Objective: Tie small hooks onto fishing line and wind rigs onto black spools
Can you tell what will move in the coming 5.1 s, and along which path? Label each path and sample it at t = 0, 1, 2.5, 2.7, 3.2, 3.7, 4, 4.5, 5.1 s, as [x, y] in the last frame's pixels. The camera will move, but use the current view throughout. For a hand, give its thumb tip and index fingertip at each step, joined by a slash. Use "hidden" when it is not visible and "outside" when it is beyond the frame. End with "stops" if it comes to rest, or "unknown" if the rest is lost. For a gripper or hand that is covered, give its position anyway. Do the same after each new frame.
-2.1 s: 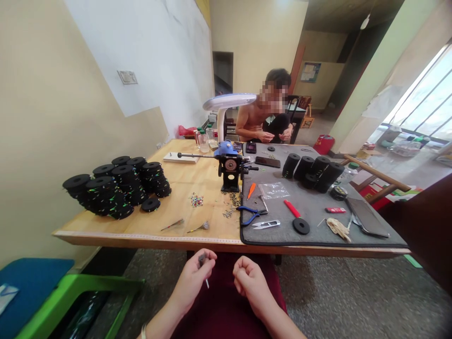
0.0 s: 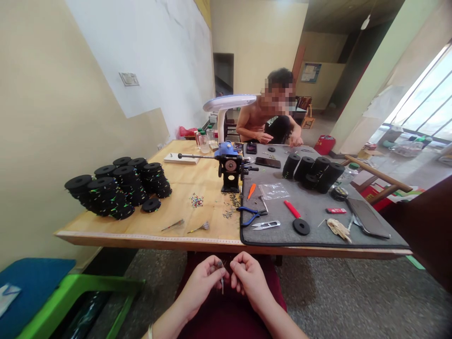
left hand: [228, 269]/[223, 272] [230, 266]/[224, 271] [220, 262]/[223, 264] [220, 263]/[223, 265] [219, 265]/[223, 268] [221, 268]/[225, 271] [222, 269]/[226, 273] [223, 269]/[227, 274] [225, 271]/[227, 277]

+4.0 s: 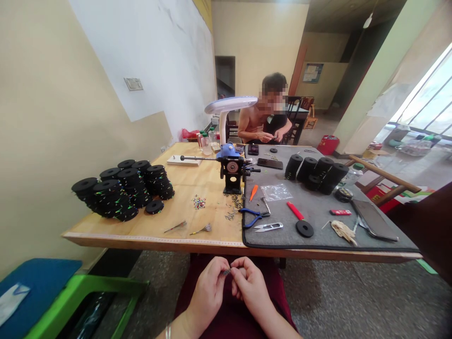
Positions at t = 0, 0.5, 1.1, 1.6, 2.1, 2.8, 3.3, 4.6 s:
grey bundle of line stoppers with white stem: [225, 273] [227, 275] [226, 276] [226, 276] [224, 276] [219, 268] [214, 263] [214, 269]
left hand: [224, 272]/[228, 276] [225, 272]/[230, 277] [228, 273]/[230, 280] [237, 282]/[231, 282] [230, 279]/[231, 283] [229, 265]/[229, 270] [223, 258]/[223, 263] [231, 260]/[228, 269]
right hand: [231, 265]/[233, 270] [231, 264]/[234, 271] [237, 258]/[239, 268] [238, 261]/[241, 269] [238, 263]/[240, 270] [231, 277]/[234, 282] [236, 281]/[237, 283] [230, 264]/[231, 267]

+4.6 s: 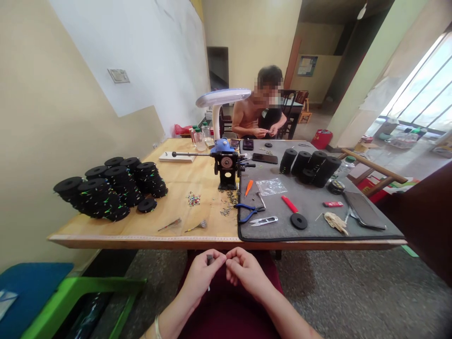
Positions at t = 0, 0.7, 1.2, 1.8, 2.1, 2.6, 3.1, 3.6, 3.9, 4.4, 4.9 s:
grey bundle of line stoppers with white stem: [210, 265] [207, 259] hidden hidden hidden hidden [202, 212] stops
left hand: [227, 254]/[224, 263] [224, 255]/[221, 265] [210, 215]/[212, 211] [227, 195]/[227, 195] [234, 196]/[232, 192] [236, 195]/[234, 190] [231, 239]/[229, 237] [221, 263]/[221, 260] stops
right hand: [226, 259]/[227, 261] [221, 262]/[224, 262] [236, 252]/[242, 258] [244, 249]/[247, 256] [246, 247]/[250, 256] [246, 249]/[250, 258] [238, 263]/[239, 272] [224, 271]/[225, 282] stops

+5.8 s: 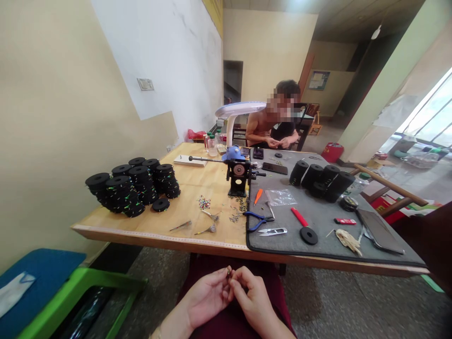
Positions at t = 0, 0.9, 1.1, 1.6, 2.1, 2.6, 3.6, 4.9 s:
left hand: [229, 271]/[231, 270] [233, 274]/[232, 274] [234, 273]/[232, 273] [234, 273]/[230, 277] [230, 261]/[225, 267] [220, 247]/[216, 245] [248, 252]/[241, 259] [216, 213]/[218, 214]
right hand: [231, 280]/[233, 289] [232, 273]/[235, 284] [232, 273]/[235, 282] [230, 275]/[234, 282] [235, 279]/[233, 287] [245, 273]/[243, 281] [248, 265]/[241, 256] [244, 261]/[245, 268]

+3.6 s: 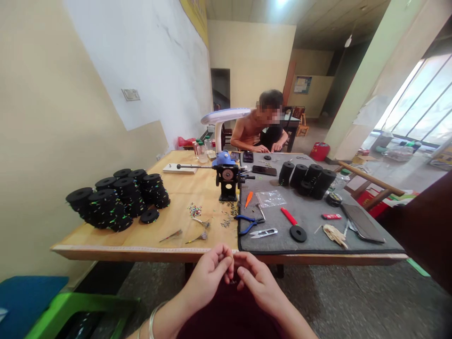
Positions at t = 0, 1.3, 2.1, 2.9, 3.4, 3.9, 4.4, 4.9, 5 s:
grey bundle of line stoppers with white stem: [203, 223] [203, 215] [223, 282] [224, 282] [224, 282] [220, 283] [218, 282] [216, 279] [216, 278]
left hand: [236, 255]/[231, 263] [206, 219]/[209, 220] [232, 280]/[222, 287] [232, 280]/[222, 287] [232, 281]/[221, 287] [230, 281]/[226, 286] [228, 275]/[223, 281] [226, 273]/[221, 278] [225, 272]/[221, 278]
right hand: [238, 269]/[231, 260] [235, 265]/[237, 273] [228, 273]/[233, 281] [227, 274]/[232, 282] [227, 274]/[232, 282] [228, 274]/[231, 283] [229, 273]/[234, 283] [230, 276]/[234, 287] [230, 277]/[233, 288]

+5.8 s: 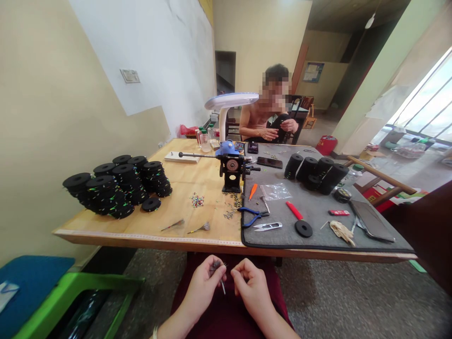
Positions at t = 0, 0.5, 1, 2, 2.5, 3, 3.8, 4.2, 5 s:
grey bundle of line stoppers with white stem: [218, 269] [220, 271] [220, 273] [220, 272] [216, 275] [214, 272] [209, 273] [211, 271] [221, 270]
left hand: [229, 265]/[224, 271] [231, 267]/[226, 273] [231, 269]/[227, 276] [229, 272]/[225, 273] [225, 278]/[225, 277] [229, 272]/[228, 274] [226, 271]/[228, 263] [229, 269]/[224, 277] [228, 271]/[225, 267]
right hand: [231, 268]/[234, 280] [229, 270]/[231, 279] [229, 272]/[228, 271] [234, 271]/[234, 279] [234, 274]/[232, 279] [231, 278]/[228, 278] [234, 272]/[237, 276] [235, 271]/[239, 276] [233, 266]/[238, 273]

